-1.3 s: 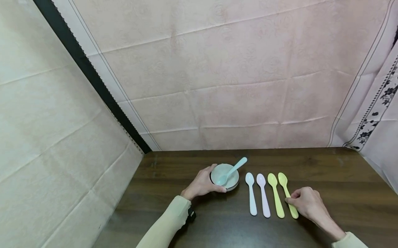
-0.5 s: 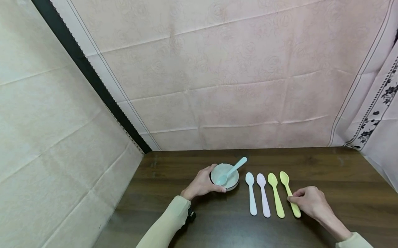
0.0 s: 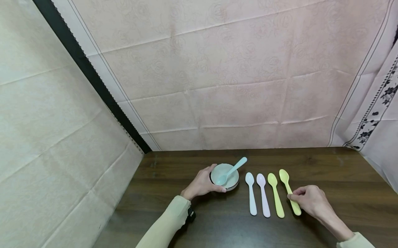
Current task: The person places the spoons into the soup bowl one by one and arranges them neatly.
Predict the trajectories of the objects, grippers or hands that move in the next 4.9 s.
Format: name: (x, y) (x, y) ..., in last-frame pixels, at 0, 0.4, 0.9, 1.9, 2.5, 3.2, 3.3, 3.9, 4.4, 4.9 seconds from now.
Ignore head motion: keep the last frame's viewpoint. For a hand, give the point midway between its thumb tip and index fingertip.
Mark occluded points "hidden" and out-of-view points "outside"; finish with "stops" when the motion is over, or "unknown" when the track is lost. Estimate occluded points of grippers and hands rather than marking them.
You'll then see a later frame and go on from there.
yellow plastic spoon: (290, 192) (289, 190) (288, 187) (285, 184) (283, 182) (279, 180) (278, 180) (273, 179) (268, 180) (263, 179)
right hand: (288, 196) (287, 193) (287, 190) (284, 185) (282, 183) (280, 183) (280, 182) (275, 181) (271, 181) (268, 180)

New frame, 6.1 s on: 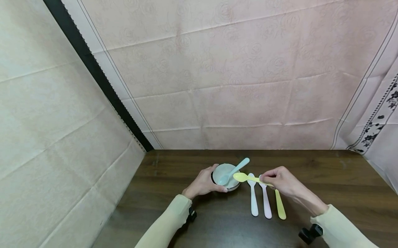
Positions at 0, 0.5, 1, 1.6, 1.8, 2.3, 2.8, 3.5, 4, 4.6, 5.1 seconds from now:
yellow plastic spoon: (255, 180) (248, 180) (244, 179) (241, 178) (239, 178) (237, 178) (236, 177) (236, 176) stops
right hand: (258, 180) (251, 180) (246, 180) (243, 178) (241, 178) (239, 178) (238, 176) (239, 174) (239, 172) stops

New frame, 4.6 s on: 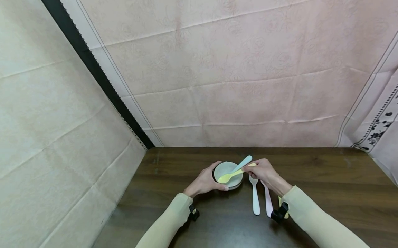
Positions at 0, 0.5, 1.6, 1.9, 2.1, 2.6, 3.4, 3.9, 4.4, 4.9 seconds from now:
right hand: (241, 170) (241, 169) (242, 169) (244, 170) (246, 171) (251, 172) (262, 177) (267, 182) (271, 186) (274, 191)

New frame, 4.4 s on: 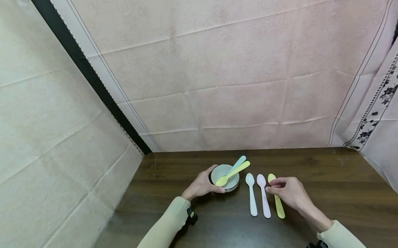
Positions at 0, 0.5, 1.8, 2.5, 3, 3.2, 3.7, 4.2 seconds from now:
right hand: (266, 187) (270, 192) (280, 204) (278, 208) (277, 210) stops

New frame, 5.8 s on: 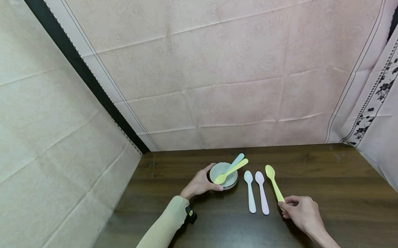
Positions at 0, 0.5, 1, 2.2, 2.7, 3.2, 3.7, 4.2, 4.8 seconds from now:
yellow plastic spoon: (276, 189) (277, 185) (276, 182) (266, 181) (262, 179) (256, 179) (252, 180) (249, 177) (244, 177)
right hand: (279, 203) (282, 197) (282, 192) (275, 188) (272, 185) (267, 185) (263, 185) (260, 181) (254, 178)

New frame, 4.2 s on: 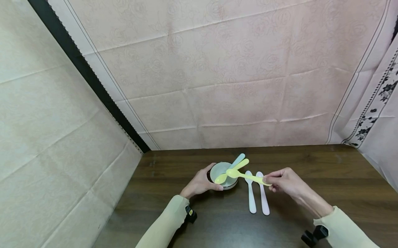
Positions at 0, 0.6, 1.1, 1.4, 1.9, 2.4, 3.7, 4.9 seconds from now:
yellow plastic spoon: (249, 177) (245, 177) (239, 176) (238, 176) (235, 175) stops
right hand: (261, 181) (255, 178) (250, 176) (247, 175) (244, 173) (244, 167) (245, 172) (256, 183)

